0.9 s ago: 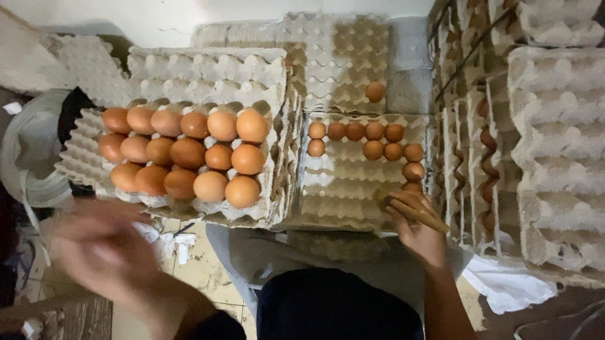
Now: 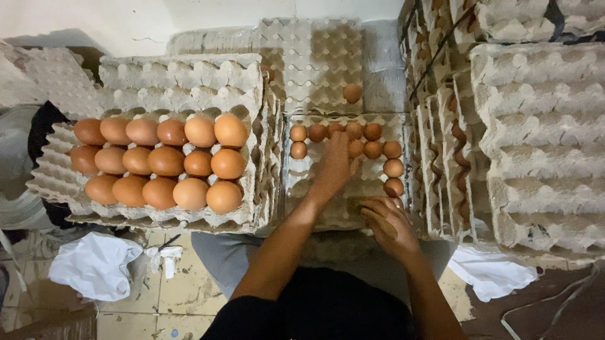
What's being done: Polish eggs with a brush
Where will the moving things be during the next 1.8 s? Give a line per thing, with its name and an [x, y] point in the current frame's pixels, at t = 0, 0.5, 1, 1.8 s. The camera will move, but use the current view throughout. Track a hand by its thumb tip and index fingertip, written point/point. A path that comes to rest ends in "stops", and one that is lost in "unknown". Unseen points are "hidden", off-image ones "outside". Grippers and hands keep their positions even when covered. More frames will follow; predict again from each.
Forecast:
brown egg: [354, 148] [344, 168] [343, 183] [337, 196]
wooden-handled brush: [376, 217] [371, 218] [415, 236] [413, 212]
left hand: [357, 155]/[351, 141] [352, 185]/[341, 154] [348, 195]/[344, 169] [336, 202]/[342, 178]
right hand: [368, 213]/[362, 207] [363, 212]/[354, 200] [376, 213]/[381, 202] [369, 204]/[371, 195]

